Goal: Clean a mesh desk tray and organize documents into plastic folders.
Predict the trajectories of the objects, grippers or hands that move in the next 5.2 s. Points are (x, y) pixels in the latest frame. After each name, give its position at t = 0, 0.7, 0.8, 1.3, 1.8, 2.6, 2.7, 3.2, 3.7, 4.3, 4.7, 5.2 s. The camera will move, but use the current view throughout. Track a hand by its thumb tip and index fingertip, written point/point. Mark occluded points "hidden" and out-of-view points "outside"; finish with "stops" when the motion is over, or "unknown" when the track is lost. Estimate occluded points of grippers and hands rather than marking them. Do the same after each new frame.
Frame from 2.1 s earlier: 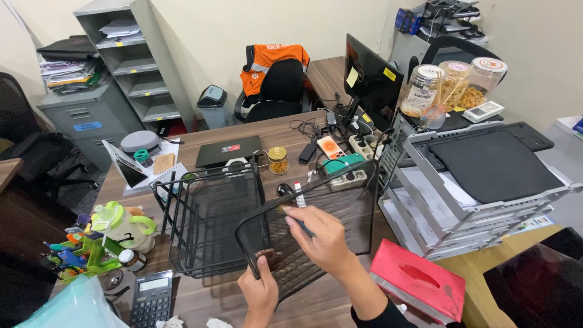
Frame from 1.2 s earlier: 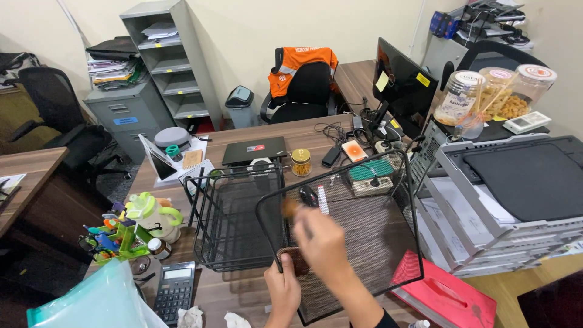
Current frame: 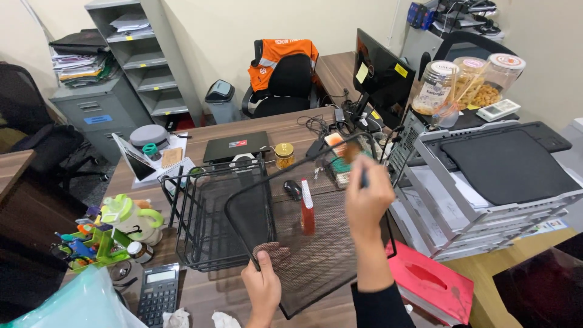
black mesh desk tray: (312, 226) (312, 221) (308, 218) (309, 218) (306, 218) (306, 220) (305, 221) (300, 217) (295, 211) (278, 196) (274, 193) (273, 190)
small brush with teal handle: (357, 164) (347, 161) (316, 174) (315, 167) (332, 159) (327, 175) (360, 157) (347, 185) (337, 198) (280, 275) (286, 261) (289, 275)
left hand: (262, 251)/(273, 262) (262, 249)/(272, 248) (258, 246)/(270, 257) (259, 246)/(276, 245) (257, 247)/(270, 256) (258, 246)/(269, 251) (260, 245)/(269, 248) (250, 247)/(267, 256) (244, 244)/(262, 245) (230, 239)/(252, 239) (226, 242)/(247, 237) (226, 237)/(248, 248)
right hand: (358, 163)/(357, 159) (339, 159)/(339, 157) (327, 165)/(327, 161) (317, 175)/(318, 171) (324, 166)/(325, 160) (326, 179)/(328, 172) (349, 164)/(351, 160) (340, 191)/(343, 187) (330, 207)/(333, 206) (285, 272)/(288, 267) (290, 271)/(292, 264) (289, 286)/(288, 278)

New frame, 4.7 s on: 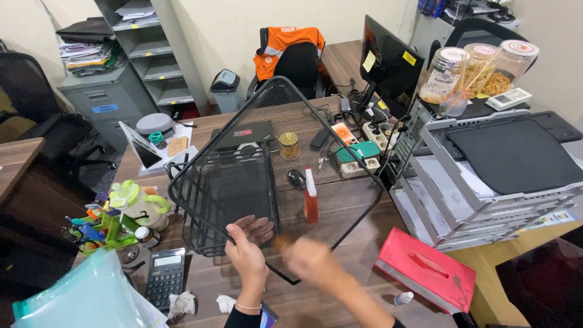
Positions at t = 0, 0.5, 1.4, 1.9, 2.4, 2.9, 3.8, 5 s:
black mesh desk tray: (277, 180) (276, 178) (265, 176) (253, 171) (255, 165) (245, 158) (260, 158) (331, 192)
small brush with teal handle: (287, 247) (290, 261) (360, 194) (346, 216) (310, 262) (327, 247) (321, 241) (270, 225)
left hand: (229, 227)/(249, 223) (229, 222)/(250, 234) (217, 222)/(241, 217) (207, 220)/(234, 213) (209, 218)/(235, 211) (203, 223)/(231, 210) (214, 230)/(243, 213) (251, 233)/(277, 216)
right hand: (291, 257)/(292, 250) (289, 271)/(288, 263) (355, 205)/(355, 198) (340, 224)/(342, 221) (314, 255)/(314, 249) (322, 248)/(324, 242) (313, 242)/(315, 238) (266, 215)/(265, 210)

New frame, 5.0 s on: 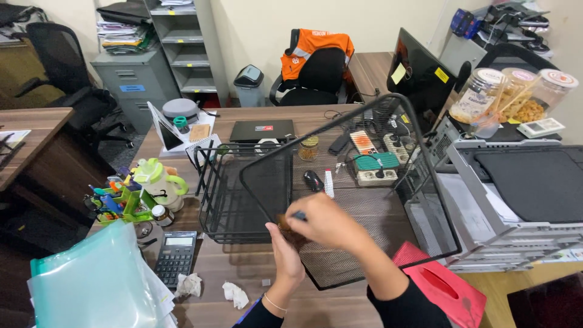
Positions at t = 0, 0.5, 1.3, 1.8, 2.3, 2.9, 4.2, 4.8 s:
black mesh desk tray: (351, 193) (320, 177) (314, 193) (313, 191) (299, 177) (294, 176) (325, 187) (305, 179)
small brush with teal handle: (291, 219) (290, 237) (366, 134) hidden hidden hidden (389, 128) (371, 213)
left hand: (268, 225)/(293, 212) (246, 213)/(281, 207) (263, 216)/(281, 214) (271, 212)/(272, 214) (257, 202)/(263, 205) (249, 200)/(256, 204) (279, 209)/(279, 213) (254, 207)/(268, 219)
right hand: (289, 208)/(288, 203) (284, 244)/(285, 239) (360, 148)/(364, 136) (359, 202)/(359, 200) (352, 233)/(352, 230) (364, 195)/(361, 189) (383, 136)/(386, 130) (365, 216)/(368, 210)

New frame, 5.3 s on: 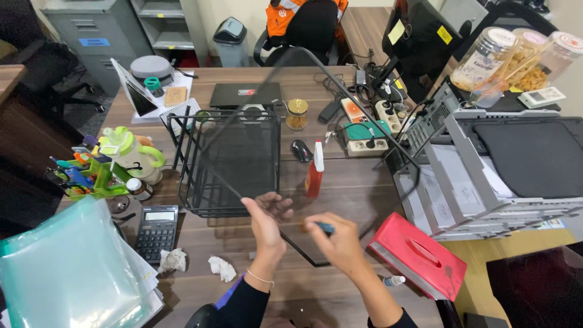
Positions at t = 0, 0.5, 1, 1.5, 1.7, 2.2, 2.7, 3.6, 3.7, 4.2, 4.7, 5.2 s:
black mesh desk tray: (305, 159) (344, 188) (300, 185) (193, 172) (175, 193) (256, 188) (344, 213) (306, 211) (304, 213) (295, 207) (284, 195) (255, 169)
small brush with teal handle: (317, 227) (276, 165) (359, 218) (325, 276) stops
crumpled white tissue: (221, 268) (221, 268) (221, 268) (221, 268) (209, 261) (336, 186) (375, 127) (401, 149) (413, 146) (428, 155) (386, 182) (371, 208)
left hand: (243, 200)/(274, 196) (266, 208)/(281, 197) (245, 198)/(256, 202) (142, 243)/(157, 220) (116, 269)/(148, 244) (189, 233)/(210, 218) (298, 214)/(288, 218) (259, 212)/(253, 218) (253, 211)/(249, 218) (241, 207)/(240, 214) (234, 208)/(238, 213) (210, 196)/(220, 201)
right hand: (310, 224)/(309, 218) (270, 171)/(266, 162) (351, 211)/(351, 209) (277, 261)/(274, 245) (230, 276)/(220, 265) (354, 188)/(354, 177) (319, 171)/(315, 149) (368, 168)/(369, 155) (374, 167)/(378, 154) (402, 163)/(407, 149) (369, 181)/(372, 176) (354, 209)/(359, 203)

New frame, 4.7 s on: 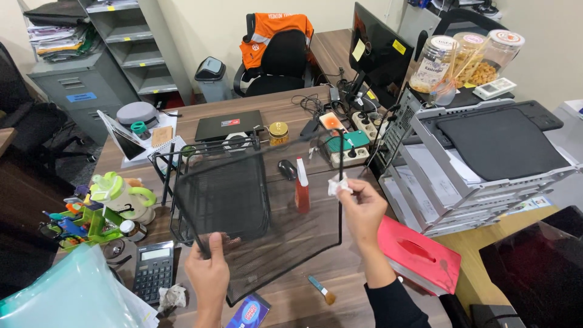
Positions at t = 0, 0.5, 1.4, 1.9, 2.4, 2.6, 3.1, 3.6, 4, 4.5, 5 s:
black mesh desk tray: (264, 214) (234, 194) (233, 178) (232, 162) (246, 149) (249, 146) (308, 163) (331, 185) (312, 174) (310, 181) (309, 171)
crumpled white tissue: (339, 186) (335, 212) (347, 214) (338, 210) (329, 233) (339, 216) (379, 145) (399, 143) (431, 138) (397, 124) (424, 126)
left hand: (216, 234)/(222, 238) (193, 226)/(204, 230) (187, 219)/(199, 219) (204, 224)/(218, 223) (219, 214)/(234, 209) (226, 208)/(240, 203) (267, 172)/(197, 137) (307, 160)/(284, 154) (260, 164)/(243, 169) (265, 174)/(244, 180) (235, 167)/(220, 178)
right hand: (342, 188)/(344, 183) (336, 217)/(339, 211) (347, 217)/(351, 211) (339, 215)/(341, 211) (325, 238)/(326, 233) (336, 223)/(340, 220) (375, 149)/(378, 139) (392, 150)/(394, 140) (422, 150)/(428, 140) (378, 135)/(386, 122) (400, 137)/(415, 127)

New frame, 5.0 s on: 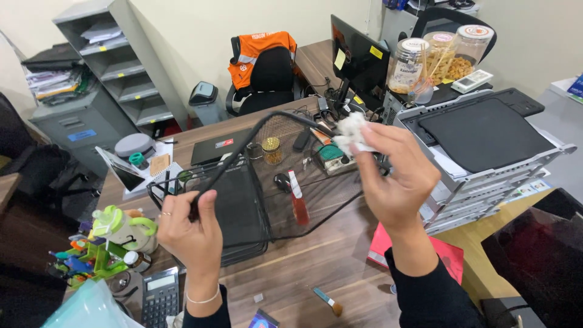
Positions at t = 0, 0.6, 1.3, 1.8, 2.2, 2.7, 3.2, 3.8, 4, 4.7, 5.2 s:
black mesh desk tray: (284, 182) (267, 205) (244, 208) (228, 182) (206, 171) (219, 162) (265, 172) (272, 171) (274, 179) (308, 208) (309, 211)
small brush with teal handle: (328, 301) (328, 301) (328, 301) (328, 301) (328, 301) (328, 301) (328, 301) (328, 301) (327, 301) (258, 191) (256, 210)
crumpled white tissue: (353, 132) (342, 160) (412, 170) (382, 163) (410, 159) (395, 89) (345, 170) (312, 258) (299, 251) stops
left hand: (212, 187)/(200, 198) (192, 211)/(190, 221) (143, 214)/(150, 228) (125, 210)/(144, 228) (94, 221)/(124, 244) (121, 217)/(145, 233) (171, 200)/(187, 212) (202, 203)/(214, 216) (210, 215)/(218, 229) (249, 237)/(247, 252) (249, 241)/(247, 255)
right hand: (356, 141)/(366, 131) (336, 164)/(344, 157) (385, 171)/(393, 164) (370, 168)/(374, 161) (407, 160)/(409, 151) (384, 97)/(391, 91) (354, 168)/(359, 168) (323, 274)/(327, 253) (331, 308)/(331, 290) (267, 198)/(265, 189) (265, 219)/(264, 215)

